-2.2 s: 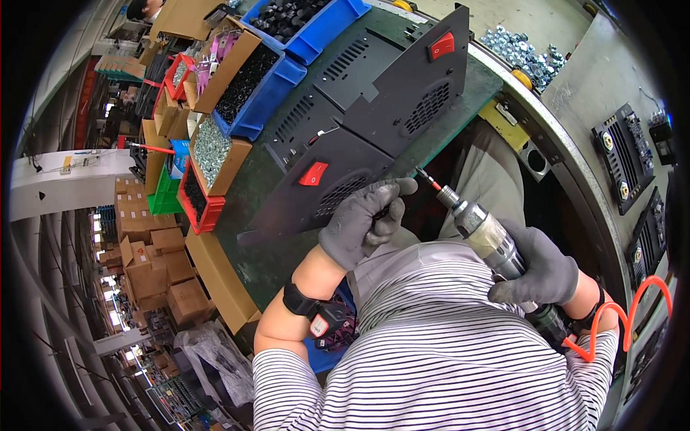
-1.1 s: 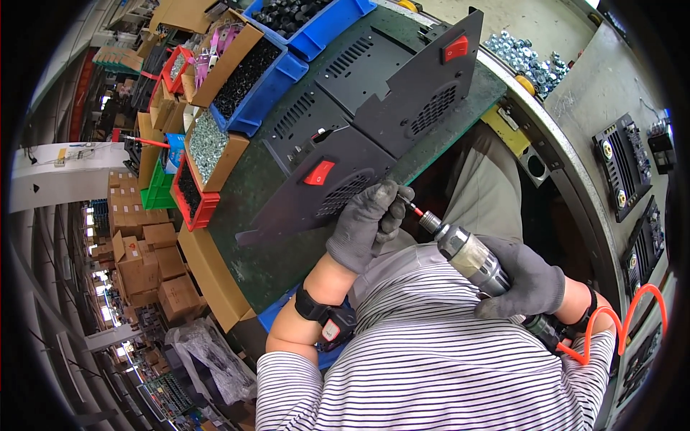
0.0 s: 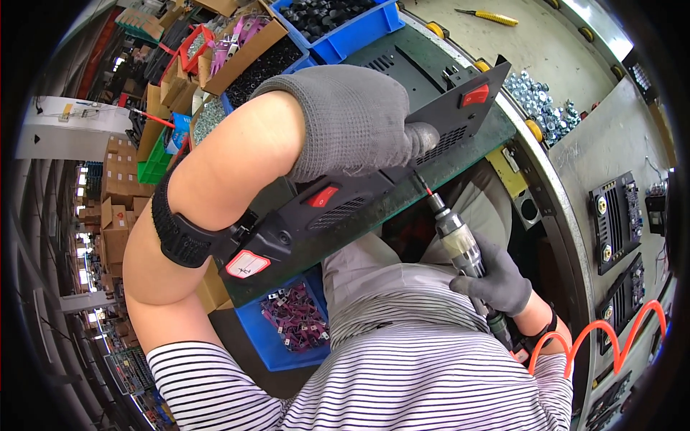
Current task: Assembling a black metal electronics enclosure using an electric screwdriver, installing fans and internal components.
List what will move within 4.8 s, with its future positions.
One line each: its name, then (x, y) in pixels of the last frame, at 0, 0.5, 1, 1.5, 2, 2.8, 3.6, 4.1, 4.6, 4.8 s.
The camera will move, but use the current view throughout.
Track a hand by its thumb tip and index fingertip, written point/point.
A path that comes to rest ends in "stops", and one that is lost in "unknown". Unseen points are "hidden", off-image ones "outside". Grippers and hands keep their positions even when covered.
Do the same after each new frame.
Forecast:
pneumatic screwdriver with orange hose: (467, 259) (479, 273) (479, 296) (477, 301) (492, 279) (511, 232) (500, 259) (437, 286) (375, 281) (368, 283)
black metal chassis with red switch: (329, 203) (329, 203) (329, 203) (329, 203) (329, 203) (329, 203) (328, 176) (345, 156) stops
black metal chassis with red switch: (437, 116) (423, 120) (423, 120) (423, 120) (423, 120) (436, 108) (428, 97) stops
left hand: (431, 146)/(364, 138) (428, 312)/(425, 275) (401, 210)/(418, 209) (418, 205)/(419, 225) (443, 245)/(432, 239) (431, 131)/(388, 132) (315, 224)/(328, 201) (324, 203)/(338, 195) (287, 216)/(311, 216) (286, 217)/(308, 218)
right hand: (453, 291)/(453, 239) (466, 314)/(466, 257) (470, 336)/(470, 279) (469, 342)/(463, 284) (484, 320)/(482, 268) (498, 255)/(497, 212) (490, 297)/(487, 253) (434, 332)/(426, 273) (373, 326)/(368, 270) (363, 328)/(360, 269)

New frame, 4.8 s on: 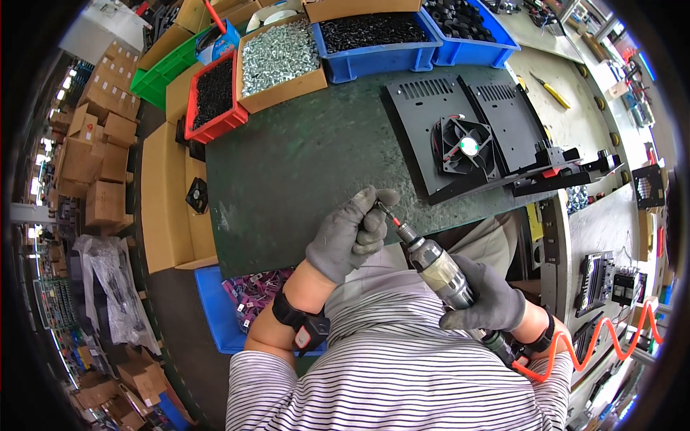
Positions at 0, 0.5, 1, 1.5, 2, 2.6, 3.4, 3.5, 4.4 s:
pneumatic screwdriver with orange hose: (450, 283) (473, 304) (543, 313) (544, 283) (545, 283) (547, 283) (484, 300) (475, 297) (473, 305)
black cooling fan: (467, 147) (467, 147) (470, 146) (480, 175) (484, 170) (490, 189) (467, 165) (467, 165) hidden
left hand: (366, 188)/(394, 199) (383, 207)/(412, 205) (436, 149)/(443, 144) (480, 158)/(466, 161) (492, 157)/(485, 164) (495, 176)/(490, 183) (383, 160)/(407, 157) (389, 177)/(411, 173) (422, 213)/(428, 215)
right hand: (440, 328)/(434, 268) (468, 358)/(460, 286) (526, 363)/(533, 306) (535, 318)/(532, 275) (539, 322)/(532, 281) (537, 313)/(536, 274) (478, 336)/(475, 283) (468, 334)/(465, 283) (467, 346)/(460, 293)

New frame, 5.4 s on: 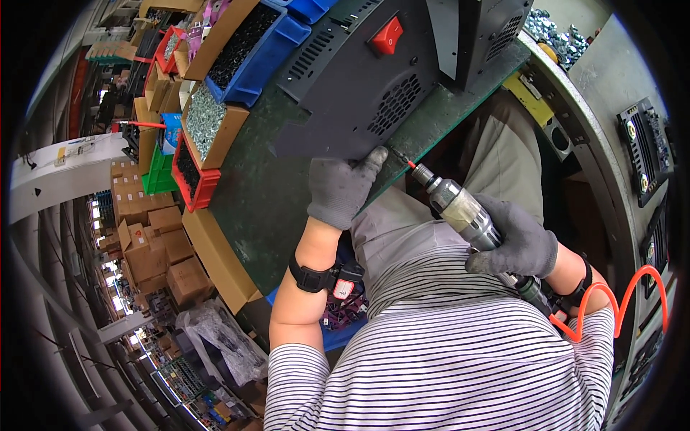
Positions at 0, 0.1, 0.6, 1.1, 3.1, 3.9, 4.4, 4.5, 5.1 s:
pneumatic screwdriver with orange hose: (474, 224) (472, 223) (467, 219) (460, 239) (469, 248) (449, 252) (460, 251) (463, 250) (519, 190)
left hand: (385, 151)/(373, 142) (386, 150)/(374, 141) (366, 157)/(362, 142) (311, 162)/(328, 154) (324, 181)/(341, 158) (337, 187)/(345, 169) (345, 184)/(364, 175) (351, 181)/(370, 175) (367, 160)/(345, 144)
right hand: (471, 267)/(458, 211) (468, 265)/(455, 208) (464, 261)/(460, 212) (459, 286)/(444, 221) (468, 300)/(454, 230) (450, 300)/(433, 236) (461, 301)/(444, 239) (465, 300)/(448, 239) (516, 230)/(501, 176)

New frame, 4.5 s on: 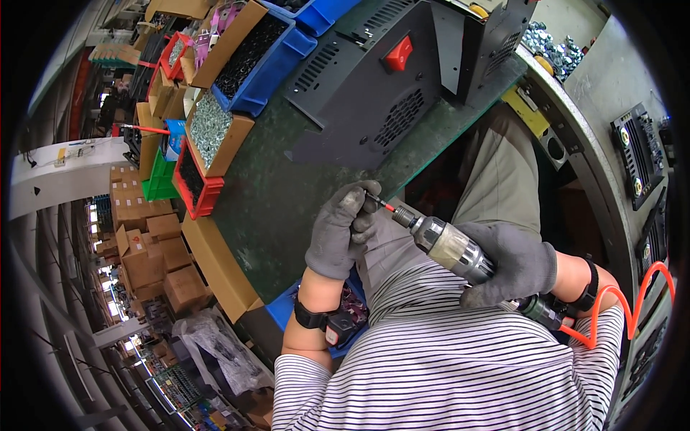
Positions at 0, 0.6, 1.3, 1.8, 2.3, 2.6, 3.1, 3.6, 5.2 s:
pneumatic screwdriver with orange hose: (464, 256) (516, 199) (506, 189) (533, 205) (602, 208) (589, 168) (581, 139) (666, 202) hidden
black metal chassis with red switch: (364, 99) (370, 100) (366, 102) (367, 96) (367, 96) (367, 96) (373, 96) (383, 96) (383, 96)
left hand: (356, 191)/(374, 186) (372, 172)/(350, 155) (368, 162)/(360, 134) (271, 51)/(250, 41) (276, 59)/(254, 43) (280, 66)/(256, 47) (328, 186)/(335, 187) (458, 214)/(468, 209) (596, 174)/(625, 164)
right hand: (466, 304)/(449, 246) (513, 237)/(499, 186) (510, 228)/(495, 181) (530, 241)/(522, 200) (595, 174)/(583, 186) (597, 149)/(575, 156) (567, 163)/(573, 131) unknown

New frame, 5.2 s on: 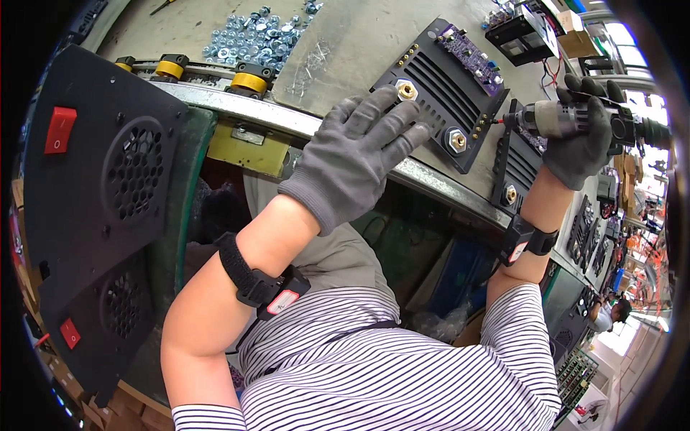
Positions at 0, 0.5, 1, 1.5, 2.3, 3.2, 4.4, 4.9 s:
pneumatic screwdriver with orange hose: (577, 121) (572, 109) (597, 151) (413, 124) (269, 138) hidden (268, 140) (268, 140)
black metal chassis with red switch: (99, 318) (99, 318) (99, 318) (99, 318) (98, 305) (142, 394) stops
black metal chassis with red switch: (102, 172) (102, 172) (102, 172) (102, 172) (102, 172) (42, 264) (100, 235) (100, 235)
left hand: (380, 165)/(423, 127) (381, 166)/(422, 126) (320, 216)/(346, 169) (188, 352)/(184, 341) (111, 355)/(102, 333) unknown
right hand: (594, 104)/(603, 82) (589, 98)/(588, 57) (632, 165)/(644, 107) (321, 178)/(333, 97) (237, 214)/(211, 159) unknown

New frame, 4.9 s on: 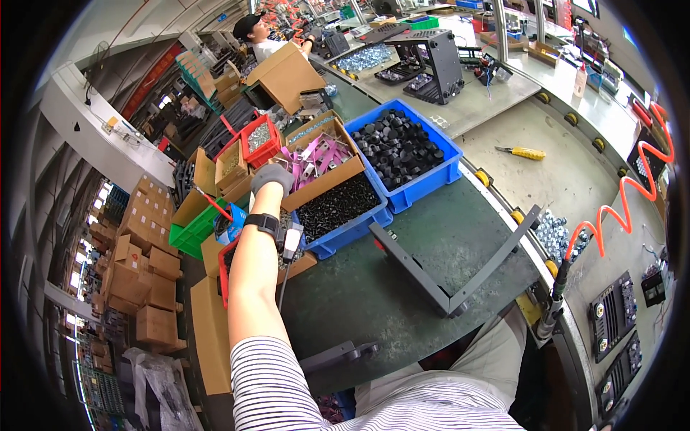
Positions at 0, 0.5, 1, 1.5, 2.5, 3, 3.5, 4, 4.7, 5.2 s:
bunch of pink-sleeved metal strips: hidden (248, 137) (413, 150) (431, 162) (471, 159) (496, 177) (493, 179) (496, 178) (493, 175) (499, 175)
large grey conveyor pallet: (625, 291) (617, 286) (588, 228) (556, 182) stops
left hand: (286, 173)/(276, 175) (249, 138)/(259, 147) (395, 152)/(401, 154) (420, 182)/(426, 174) (466, 147)/(464, 138) (493, 165)/(495, 162) (497, 163)/(498, 161) (501, 161)/(499, 157) (500, 156)/(496, 151) (501, 156)/(500, 148)

